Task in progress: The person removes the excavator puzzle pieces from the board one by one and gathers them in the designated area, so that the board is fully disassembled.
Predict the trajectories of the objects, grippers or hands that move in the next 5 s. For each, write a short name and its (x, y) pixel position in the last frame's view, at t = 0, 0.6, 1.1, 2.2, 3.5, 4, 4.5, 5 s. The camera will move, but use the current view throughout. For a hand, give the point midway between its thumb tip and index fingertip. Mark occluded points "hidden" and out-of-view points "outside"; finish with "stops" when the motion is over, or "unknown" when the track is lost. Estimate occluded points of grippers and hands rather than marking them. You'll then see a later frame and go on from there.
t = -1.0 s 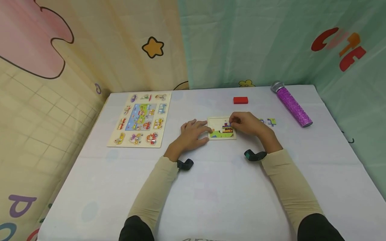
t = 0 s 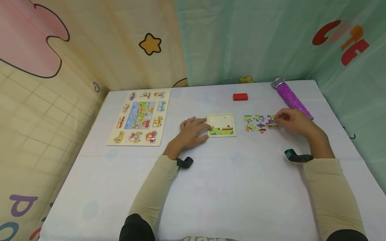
green and blue corner jigsaw piece: (213, 132) (213, 132) (213, 132) (213, 132) (213, 131) (214, 131) (214, 126) (240, 118)
right hand: (274, 120) (278, 125) (278, 126) (276, 122) (215, 132) (215, 131) (216, 124) (243, 117)

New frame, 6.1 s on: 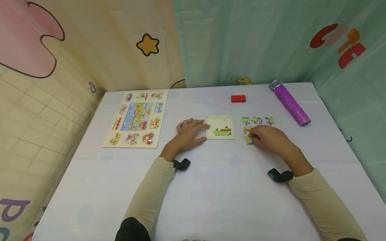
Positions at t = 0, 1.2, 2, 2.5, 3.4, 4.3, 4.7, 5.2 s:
green edge jigsaw piece: (220, 133) (220, 133) (220, 133) (218, 134) (218, 134) (219, 134) (219, 133) (250, 131)
right hand: (251, 140) (219, 129) (218, 134) (218, 133) (218, 134) (221, 132) (221, 130) (253, 128)

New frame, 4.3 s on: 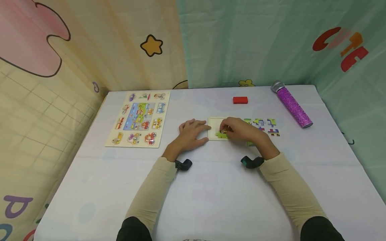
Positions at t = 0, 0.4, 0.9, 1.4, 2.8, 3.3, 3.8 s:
green edge jigsaw piece: (221, 135) (220, 134) (252, 133) (263, 143) hidden hidden hidden
right hand: (222, 132) (223, 131) (255, 129) (267, 140) (235, 135) (228, 134) (229, 133)

